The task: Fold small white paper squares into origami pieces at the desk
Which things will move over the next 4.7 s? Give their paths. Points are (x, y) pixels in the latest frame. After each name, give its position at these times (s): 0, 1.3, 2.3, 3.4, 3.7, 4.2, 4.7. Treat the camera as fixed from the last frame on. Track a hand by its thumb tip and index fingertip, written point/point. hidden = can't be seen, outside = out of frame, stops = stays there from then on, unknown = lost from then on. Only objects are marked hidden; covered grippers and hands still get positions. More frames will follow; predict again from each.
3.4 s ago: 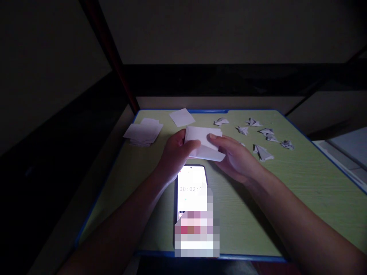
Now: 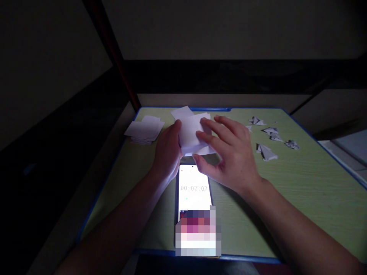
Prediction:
stack of white paper sheets: (194, 134) (195, 136) (194, 137) (204, 136) (202, 136) (200, 138) (203, 144)
left hand: (182, 118)/(187, 128) (182, 120)/(186, 125) (181, 119)/(186, 129) (194, 121)/(189, 140) (192, 119)/(188, 138) (191, 119)/(184, 140) (196, 126)/(186, 145)
right hand: (193, 158)/(195, 139) (200, 151)/(199, 134) (200, 150)/(195, 131) (220, 132)/(216, 126) (213, 139)/(214, 137) (209, 146)/(205, 146) (213, 141)/(212, 143)

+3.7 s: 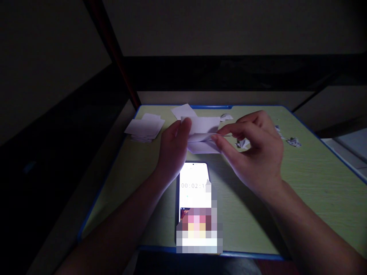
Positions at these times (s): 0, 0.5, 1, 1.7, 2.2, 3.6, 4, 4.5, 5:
stack of white paper sheets: (202, 134) (201, 135) (204, 142) (216, 131) (233, 137) (191, 127) (200, 131) (197, 138) (196, 144)
left hand: (192, 117)/(189, 136) (191, 117)/(185, 138) (197, 123)/(187, 143) (191, 115)/(205, 132) (219, 151)/(229, 142) unknown
right hand: (214, 136)/(215, 134) (210, 143)/(206, 143) (214, 139)/(213, 140) (225, 130)/(229, 123) (236, 131)/(262, 86) (185, 144)/(186, 115) (211, 129)/(208, 125) (209, 130)/(214, 132) (210, 138)/(211, 135)

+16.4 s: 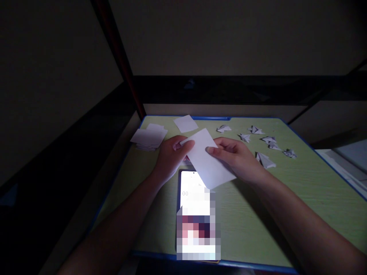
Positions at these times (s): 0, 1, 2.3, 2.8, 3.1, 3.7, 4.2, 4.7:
single white paper sheet: (208, 158) (207, 159) (203, 163) (206, 166) (205, 168) stops
left hand: (196, 143)/(191, 148) (195, 143)/(190, 151) (198, 142)/(192, 152) (201, 145)/(199, 153) (202, 144)/(199, 151) (201, 146)/(205, 150) (201, 140)/(205, 148) (204, 145)/(204, 153)
right hand: (207, 149)/(206, 150) (209, 145)/(206, 141) (200, 152)/(200, 156) (199, 156)/(201, 163) (199, 157)/(202, 162) (199, 158)/(204, 168) (202, 156)/(198, 164) (200, 159)/(198, 165)

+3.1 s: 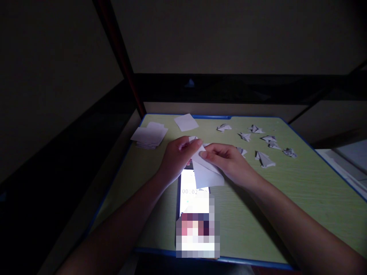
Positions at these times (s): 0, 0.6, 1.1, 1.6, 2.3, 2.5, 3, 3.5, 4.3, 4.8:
left hand: (202, 142)/(199, 149) (201, 144)/(205, 149) (201, 138)/(205, 146) (204, 144)/(204, 151) (205, 144)/(206, 151) (204, 142)/(198, 155) (200, 142)/(204, 148) (206, 144)/(202, 153) (196, 137)/(194, 150) (189, 141)/(193, 145)
right hand: (199, 155)/(201, 160) (199, 156)/(204, 167) (202, 154)/(197, 162) (200, 157)/(198, 164) (201, 153)/(194, 158) (201, 152)/(195, 157) (199, 156)/(198, 164) (200, 158)/(195, 160) (203, 153)/(205, 149) (206, 147)/(210, 154)

